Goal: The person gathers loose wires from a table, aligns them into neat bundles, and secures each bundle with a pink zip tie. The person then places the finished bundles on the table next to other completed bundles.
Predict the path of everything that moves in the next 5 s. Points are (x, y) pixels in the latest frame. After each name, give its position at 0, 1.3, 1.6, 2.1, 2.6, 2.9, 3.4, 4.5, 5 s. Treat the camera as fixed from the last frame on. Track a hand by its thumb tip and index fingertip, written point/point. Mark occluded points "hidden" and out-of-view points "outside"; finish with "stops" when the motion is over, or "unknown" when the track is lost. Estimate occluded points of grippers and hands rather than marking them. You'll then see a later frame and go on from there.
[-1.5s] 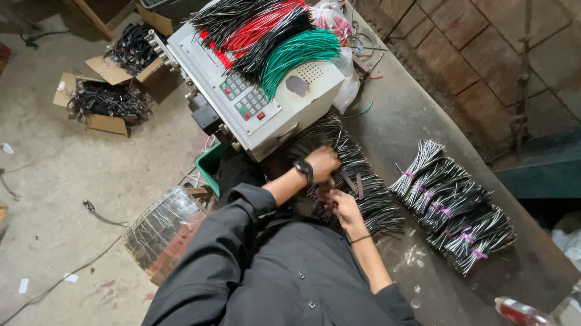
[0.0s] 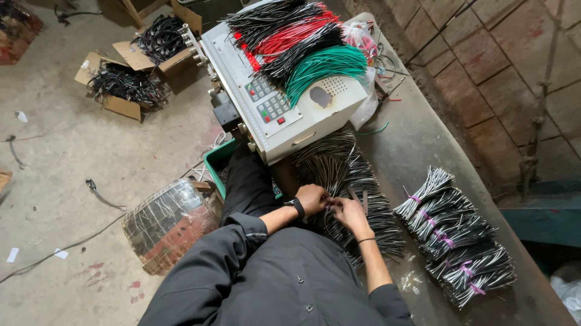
first black wire bundle: (332, 192) (331, 179) (332, 184) (327, 185) (328, 185) (328, 185) (327, 183) (325, 185) (327, 178)
pink tying ribbon: (330, 206) (327, 195) (328, 203) (320, 201) (323, 203) (323, 202) (324, 204) (320, 202) (339, 178)
left hand: (331, 201)/(329, 199) (327, 194)/(327, 190) (336, 198)/(337, 202) (317, 197)/(321, 198) (323, 196)/(326, 200) (321, 191)/(322, 194) (330, 199)/(331, 200) (318, 200)/(315, 200) (346, 200)/(345, 193)
right hand: (332, 206)/(330, 199) (328, 195)/(329, 191) (325, 198)/(326, 201) (321, 206)/(331, 200) (331, 205)/(333, 204) (333, 201)/(334, 200) (325, 207)/(326, 212) (326, 202)/(331, 203) (305, 181)/(311, 166)

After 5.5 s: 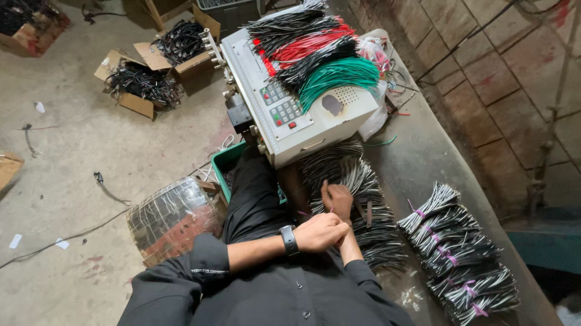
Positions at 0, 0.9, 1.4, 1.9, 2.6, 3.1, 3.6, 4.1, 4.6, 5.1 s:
first black wire bundle: (350, 184) (329, 189) (332, 185) stops
pink tying ribbon: (306, 216) (294, 221) (304, 212) (301, 209) (307, 206) (311, 209) (311, 208) (307, 202) stops
flat light metal blade: (369, 214) (369, 214) (371, 203) (365, 203) (363, 188) (332, 131) (287, 48) stops
flat brownish metal blade: (360, 210) (360, 210) (360, 202) (358, 200) (359, 189) (346, 203) (335, 215) (326, 226) (343, 208) (350, 213)
left hand: (343, 233)/(336, 239) (283, 197)/(285, 204) (310, 206)/(319, 213) (308, 204)/(314, 212) (311, 200)/(318, 208) (315, 202)/(321, 210) (313, 200)/(317, 208) (313, 192)/(317, 199) (313, 194)/(316, 201) (317, 192)/(320, 200)
right hand: (324, 181)/(329, 192) (320, 198)/(331, 206) (363, 205)/(368, 207) (361, 208)/(365, 208) (357, 193)/(360, 193) unknown

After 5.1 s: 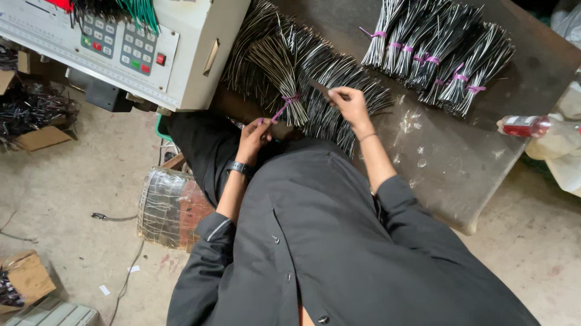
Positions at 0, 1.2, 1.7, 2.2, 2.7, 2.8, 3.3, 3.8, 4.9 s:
first black wire bundle: (282, 80) (463, 54) (460, 43) (436, 83) stops
second black wire bundle: (370, 107) (370, 107) (370, 107) (359, 124) (356, 125) (356, 125) (363, 124) (366, 130) (380, 123)
pink tying ribbon: (277, 116) (308, 234) (268, 235) stops
left hand: (273, 112)/(282, 115) (243, 158)/(290, 184) (196, 122)/(214, 123) (216, 133)/(226, 135) (221, 145)/(228, 146) (220, 146)/(227, 147) (222, 146)/(228, 147) (223, 148)/(229, 149) (226, 136)/(235, 137)
right hand: (323, 87)/(322, 88) (453, 35)/(484, 34) (422, 69)/(433, 67) (334, 127)/(361, 124) (332, 137)/(358, 127) (336, 138)/(360, 129) (348, 142)/(366, 136) (352, 137)/(360, 138) (366, 124)/(362, 121)

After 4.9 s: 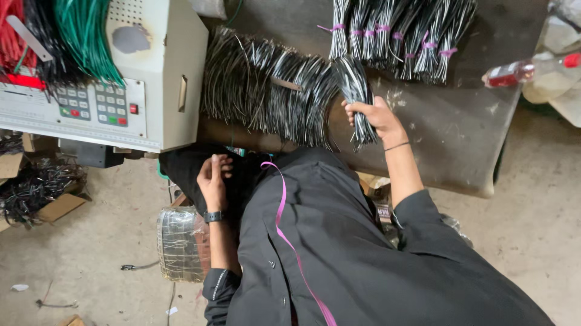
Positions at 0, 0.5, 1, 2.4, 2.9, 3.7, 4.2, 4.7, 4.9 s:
second black wire bundle: (357, 100) (224, 96) (106, 53) outside outside outside outside outside outside
left hand: (216, 152)/(226, 151) (251, 86)/(256, 69) (147, 1)/(150, 34) outside outside outside outside outside outside
right hand: (347, 105)/(342, 104) (279, 144)/(264, 138) (211, 119)/(204, 104) (145, 58)/(139, 57) (94, 5)/outside (147, 29)/(118, 4) outside (122, 29)/outside (174, 72)/(165, 68)

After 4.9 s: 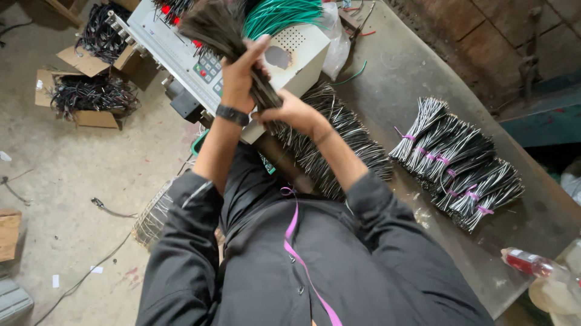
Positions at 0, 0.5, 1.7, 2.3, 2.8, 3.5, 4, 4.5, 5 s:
second black wire bundle: (236, 56) (218, 100) (278, 136) (250, 35) (246, 28) (240, 146) (245, 219) (246, 200) (249, 164)
pink tying ribbon: (290, 247) (290, 247) (290, 247) (290, 247) (290, 247) (290, 247) (290, 247) (350, 230) (286, 178)
flat brownish metal blade: hidden (300, 136) (356, 168) stops
left hand: (263, 42)/(252, 51) (227, 71)/(225, 83) (298, 133)/(300, 122) (289, 24)/(276, 30) (294, 34)/(287, 17) (232, 109)/(229, 113) (260, 236)/(256, 240) (269, 208)/(269, 201) (252, 174)/(252, 164)
right hand: (258, 116)/(253, 108) (324, 141)/(318, 149) (283, 205)/(274, 192) (258, 82)/(260, 65) (246, 42)/outside (261, 184)/(252, 183) (247, 208)/(251, 205) (349, 168)/(356, 163) (293, 179)/(291, 184)

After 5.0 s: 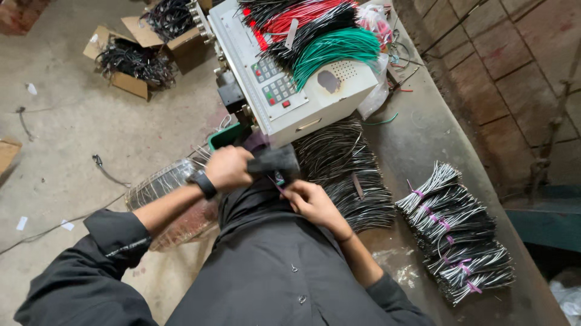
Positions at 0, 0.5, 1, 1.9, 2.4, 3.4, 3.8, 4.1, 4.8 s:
second black wire bundle: (250, 166) (274, 202) (292, 197) (330, 178) (331, 182) stops
pink tying ribbon: (280, 188) (295, 182) (297, 197) (334, 206) (339, 201) (329, 199) (338, 204) (336, 185) (331, 199)
left hand: (249, 176)/(252, 167) (269, 212)/(270, 204) (298, 220)/(303, 200) (342, 206)/(334, 207) (339, 198)/(335, 204) (320, 189)/(310, 191) (335, 205)/(339, 203) (331, 192)/(332, 188) (327, 204)/(328, 200)
right hand: (286, 192)/(282, 197) (312, 143)/(303, 143) (306, 200)/(300, 197) (333, 209)/(335, 203) (341, 202)/(345, 198) (349, 207)/(350, 207) (342, 201)/(339, 207) (336, 201)/(336, 188) (336, 198)/(339, 199)

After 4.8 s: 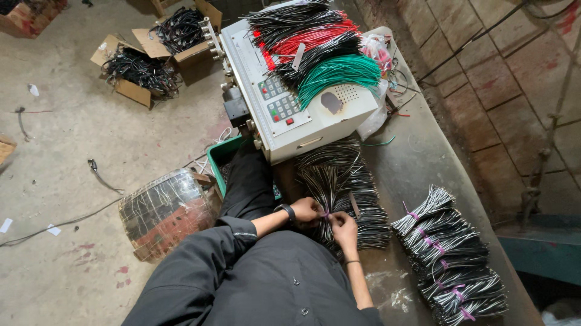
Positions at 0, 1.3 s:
second black wire bundle: (324, 199) (351, 185)
left hand: (321, 220)/(323, 215) (330, 251)/(321, 249)
right hand: (331, 214)/(333, 215) (328, 181)/(332, 186)

